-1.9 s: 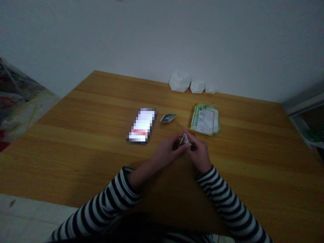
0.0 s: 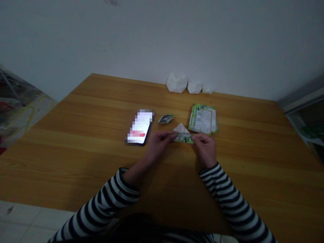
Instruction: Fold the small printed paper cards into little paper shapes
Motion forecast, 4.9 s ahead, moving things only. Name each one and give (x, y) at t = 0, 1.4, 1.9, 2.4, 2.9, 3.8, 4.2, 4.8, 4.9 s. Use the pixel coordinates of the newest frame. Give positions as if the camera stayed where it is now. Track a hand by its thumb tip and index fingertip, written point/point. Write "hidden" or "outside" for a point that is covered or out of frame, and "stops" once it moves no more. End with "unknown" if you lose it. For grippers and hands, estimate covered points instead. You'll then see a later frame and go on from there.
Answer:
green and white printed paper card: (182, 134) (179, 137) (181, 138) (181, 143) (182, 131) (182, 138) (179, 140) (177, 145) (179, 144)
left hand: (177, 135)/(179, 134) (176, 134)/(180, 134) (178, 141)/(180, 135) (177, 144)/(178, 145) (177, 136)/(180, 132) (180, 147)/(187, 138) (174, 144)/(180, 132) (174, 144)/(183, 133) (178, 143)/(184, 132)
right hand: (191, 136)/(191, 139) (186, 139)/(183, 137) (186, 141)/(184, 137) (185, 141)/(182, 143) (187, 137)/(184, 142) (180, 143)/(181, 147) (184, 143)/(181, 146) (184, 147)/(177, 142) (186, 145)/(181, 142)

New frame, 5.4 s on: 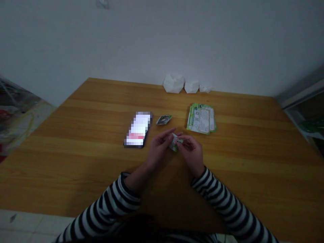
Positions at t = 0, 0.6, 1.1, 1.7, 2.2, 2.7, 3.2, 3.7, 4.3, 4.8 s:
green and white printed paper card: (175, 142) (174, 145) (181, 144) (182, 144) (182, 147) (182, 148) (177, 144) (180, 139) (184, 150) (180, 143)
left hand: (174, 136)/(176, 129) (172, 135)/(173, 128) (180, 141)/(183, 133) (181, 142)/(184, 134) (182, 144)/(187, 136) (183, 145)/(183, 131) (179, 140)/(179, 138) (179, 140)/(180, 132) (183, 143)/(185, 140) (179, 140)/(178, 147)
right hand: (177, 144)/(178, 140) (170, 151)/(178, 134) (189, 144)/(182, 144) (180, 143)/(183, 136) (183, 141)/(185, 139) (181, 143)/(184, 141) (179, 143)/(176, 136) (184, 138)/(182, 141) (185, 140)/(183, 136) (186, 137)/(185, 149)

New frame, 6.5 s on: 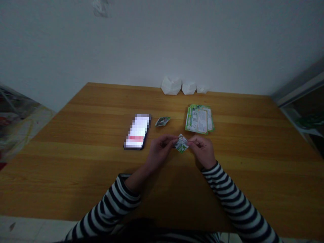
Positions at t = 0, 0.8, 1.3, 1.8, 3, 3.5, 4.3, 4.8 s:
green and white printed paper card: (182, 143) (179, 142) (177, 144) (178, 148) (172, 148) (181, 142) (180, 144) (181, 139)
left hand: (179, 141)/(179, 139) (178, 140)/(176, 142) (177, 140)/(170, 141) unknown
right hand: (186, 142)/(187, 147) (182, 146)/(185, 142) (182, 143)/(185, 146) (180, 145)/(180, 134) (182, 149)/(175, 141) (187, 143)/(183, 142) (188, 146)/(184, 146) (186, 140)/(185, 146)

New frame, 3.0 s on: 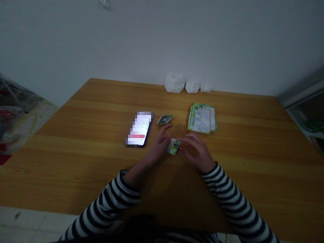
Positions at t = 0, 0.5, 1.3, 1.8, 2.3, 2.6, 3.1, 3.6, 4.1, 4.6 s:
green and white printed paper card: (174, 146) (183, 141) (182, 143) (183, 138) (181, 138) (185, 137) (179, 138) (181, 143) stops
right hand: (184, 148)/(177, 140) (189, 143)/(185, 141) (190, 145)/(186, 145) (188, 140)/(188, 145) (187, 137)/(191, 146) (192, 135)/(194, 144) (185, 139)/(190, 145) (184, 141)/(190, 140) (180, 142)/(182, 134) (179, 145)/(180, 132)

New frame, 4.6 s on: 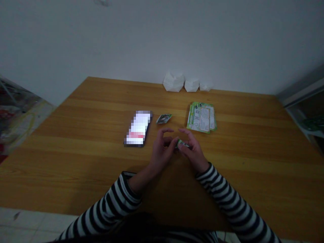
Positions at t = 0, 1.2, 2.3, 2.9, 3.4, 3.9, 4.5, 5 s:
left hand: (180, 139)/(173, 133) (174, 136)/(172, 143) (181, 142)/(184, 137) (180, 143)/(183, 144) (183, 144)/(186, 145) (177, 144)/(183, 138) (181, 141)/(179, 143) (180, 145)/(184, 146)
right hand: (178, 144)/(179, 131) (185, 138)/(180, 134) (186, 137)/(184, 135) (181, 140)/(178, 133) (184, 139)/(178, 130) (179, 145)/(179, 130) (185, 142)/(182, 143) (182, 141)/(181, 142)

